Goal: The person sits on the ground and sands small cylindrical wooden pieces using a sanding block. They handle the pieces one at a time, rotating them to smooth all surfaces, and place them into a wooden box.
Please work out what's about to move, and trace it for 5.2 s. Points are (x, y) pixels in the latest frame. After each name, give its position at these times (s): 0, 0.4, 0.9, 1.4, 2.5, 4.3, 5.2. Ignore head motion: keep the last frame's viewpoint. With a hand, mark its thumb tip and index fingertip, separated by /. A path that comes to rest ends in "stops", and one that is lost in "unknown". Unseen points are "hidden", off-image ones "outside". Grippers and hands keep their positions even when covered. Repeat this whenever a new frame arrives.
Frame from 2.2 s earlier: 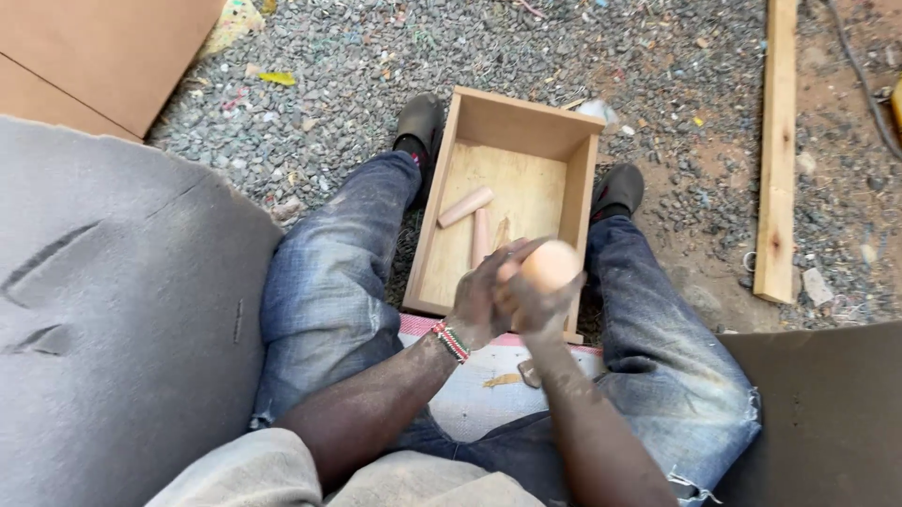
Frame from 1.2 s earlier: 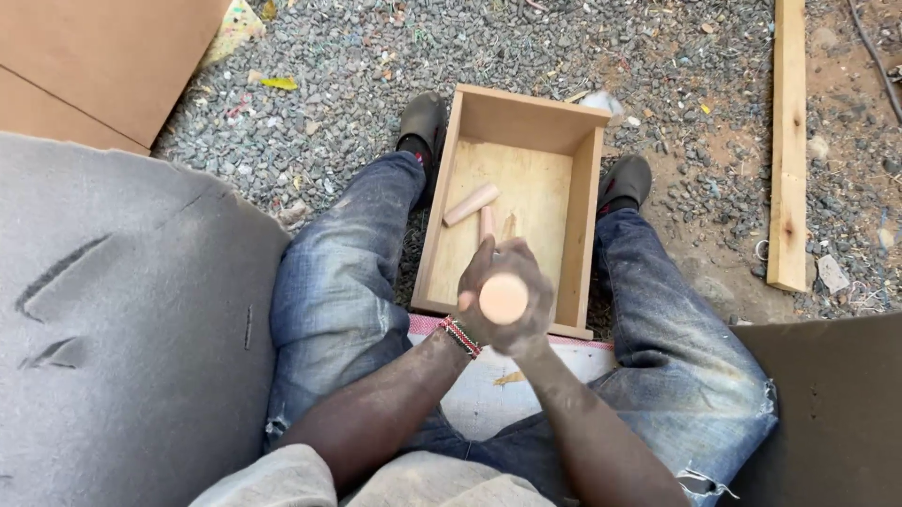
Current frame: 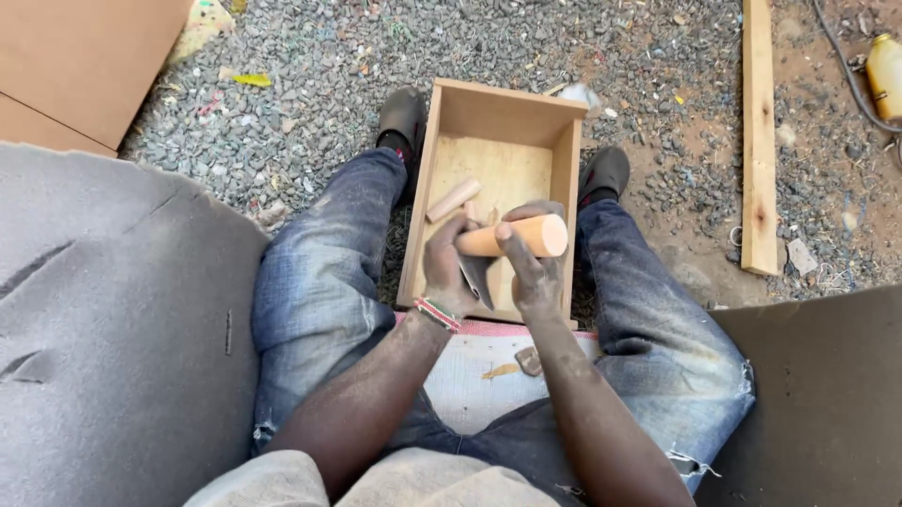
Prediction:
tapered wooden peg: (513, 238) (479, 265) (456, 269) (464, 260) (466, 261) (469, 250) (469, 278)
folded grey sandpaper: (476, 276) (474, 261) (455, 215) (458, 223) (454, 264) (463, 249) (452, 266)
left hand: (467, 214)/(471, 227) (452, 181)/(447, 199) (454, 197)/(476, 181) (458, 215)/(491, 191) (461, 212)/(467, 228) (449, 204)/(455, 218) (466, 220)/(475, 228)
right hand: (497, 224)/(508, 210) (485, 274)/(481, 236) (445, 299)/(446, 284) (454, 285)/(458, 269) (449, 266)/(462, 264) (451, 277)/(457, 272) (462, 320)/(470, 320)

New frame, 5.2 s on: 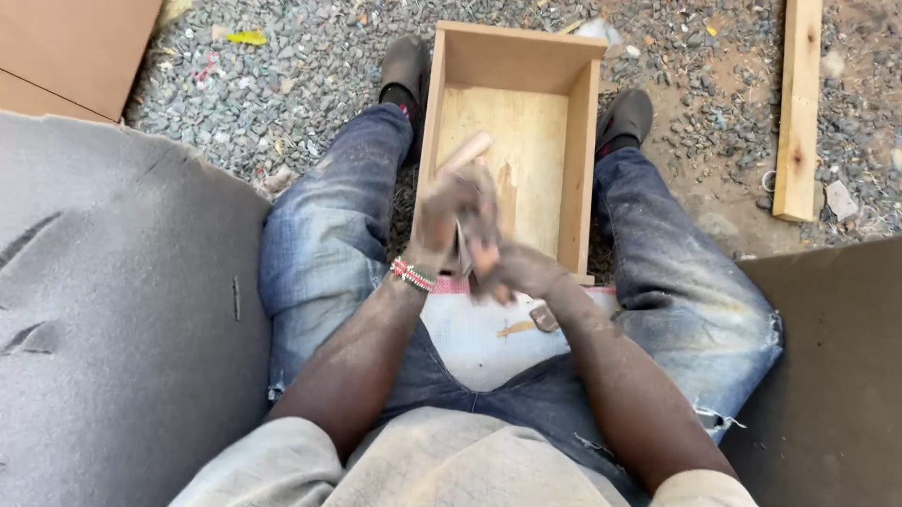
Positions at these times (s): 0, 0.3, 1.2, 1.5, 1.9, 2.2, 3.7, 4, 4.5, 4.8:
tapered wooden peg: (481, 251) (498, 272) (467, 210) (474, 256) (470, 225) (475, 221) (486, 257) (463, 187) (482, 175) (474, 175)
folded grey sandpaper: (462, 239) (473, 242) (442, 196) (444, 230) (458, 215) (458, 208) (456, 225) (425, 172) (453, 146) (442, 144)
left hand: (474, 190)/(484, 198) (499, 208)/(501, 225) (410, 144)/(418, 149) (466, 179)/(471, 198) (457, 161)/(467, 172) (472, 154)/(476, 174) (485, 188)/(482, 210) (430, 113)/(449, 120) (415, 97)/(467, 90) (421, 104)/(454, 95)
right hand: (476, 294)/(483, 293) (523, 315)/(502, 316) (458, 220)/(470, 197) (459, 277)/(466, 282) (436, 239)/(451, 231) (463, 247)/(473, 234) (493, 292)/(471, 289) (454, 224)/(460, 180) (483, 194)/(475, 151) (473, 202)/(491, 174)

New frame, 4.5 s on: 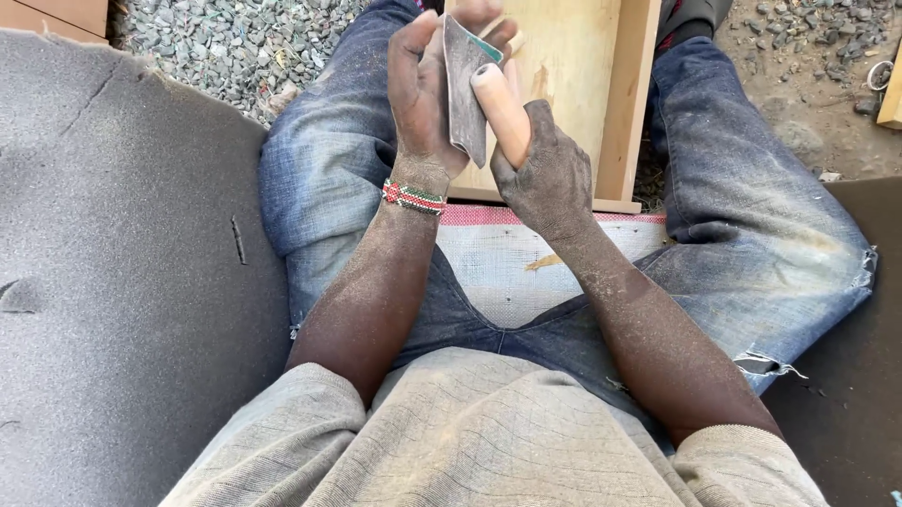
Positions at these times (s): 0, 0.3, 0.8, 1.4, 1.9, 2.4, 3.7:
tapered wooden peg: (505, 120) (496, 120) (496, 120) (494, 170) (499, 156) (490, 187) (508, 208)
folded grey sandpaper: (467, 87) (457, 85) (461, 98) (468, 129) (476, 148) (467, 176) (488, 188)
left hand: (420, 28)/(481, 15) (430, 38)/(469, 24) (451, 56)/(492, 50) (488, 57)/(545, 20) (491, 75)/(520, 45) (493, 96)/(495, 121) (488, 122)/(488, 136)
right hand: (506, 142)/(496, 92) (496, 151)/(516, 118) (503, 143)/(507, 100) (484, 205)/(482, 185) (474, 194)/(476, 174) (485, 189)/(472, 178) (488, 245)/(499, 243)

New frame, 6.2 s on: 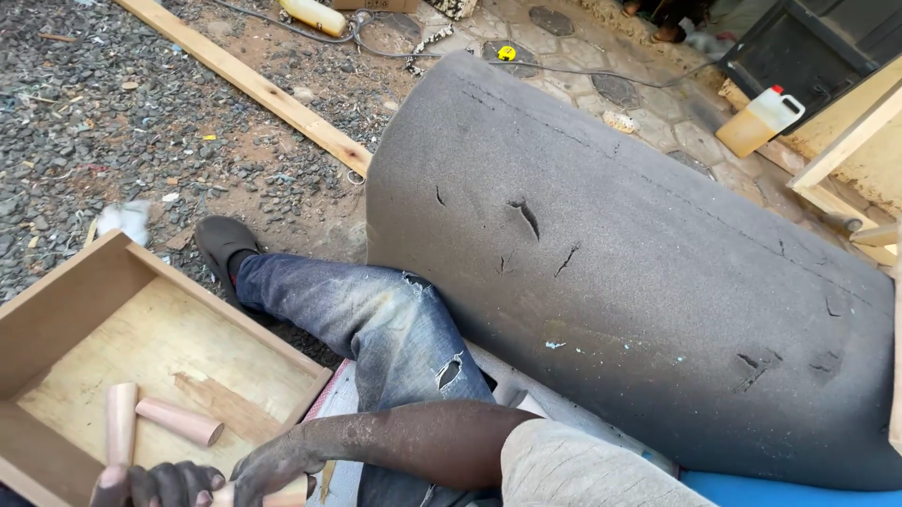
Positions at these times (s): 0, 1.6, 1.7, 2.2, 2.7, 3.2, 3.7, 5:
tapered wooden peg: (254, 494) (265, 505) (260, 504) (239, 491) (174, 481) outside (163, 498) (196, 505)
left hand: (118, 469)/outside (126, 484)/outside (136, 478)/outside (112, 458)/(143, 505) (10, 491)/(56, 499) (53, 489)/outside outside (64, 481)/outside
right hand: (243, 504)/(244, 499) outside outside outside (171, 506)/(171, 467) outside outside/(160, 478) outside

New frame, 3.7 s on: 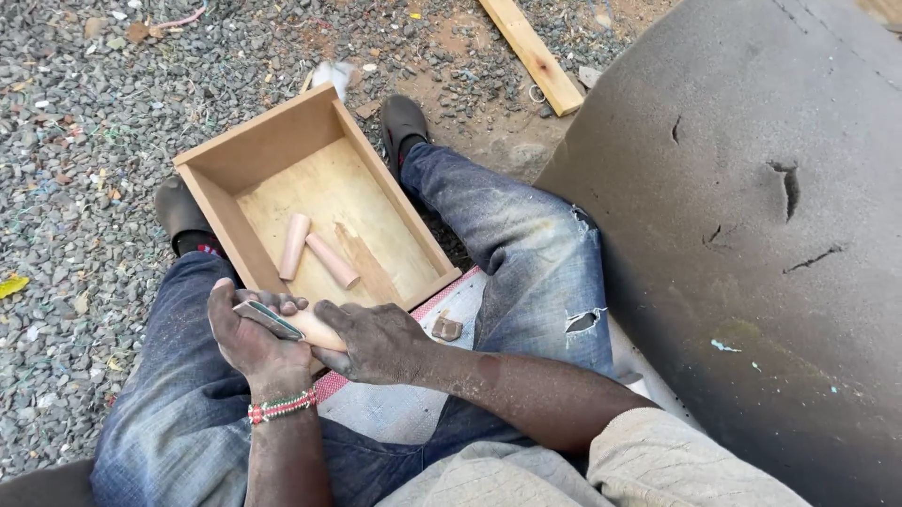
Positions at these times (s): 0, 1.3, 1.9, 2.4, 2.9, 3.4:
tapered wooden peg: (318, 331) (339, 347) (324, 335) (339, 346) (336, 349) (334, 331)
folded grey sandpaper: (269, 320) (292, 338) (281, 328) (290, 335) (300, 344) (292, 324)
left hand: (216, 285)/(248, 305) (265, 287)/(280, 323) (248, 286)/(260, 309) (263, 282)/(282, 321) (275, 287)/(289, 325) (325, 329)/(258, 290)
right hand: (319, 349)/(319, 315) (350, 384)/(342, 365) (344, 360)/(342, 335) (348, 384)/(344, 371) (348, 388)/(338, 364) (356, 353)/(349, 328)

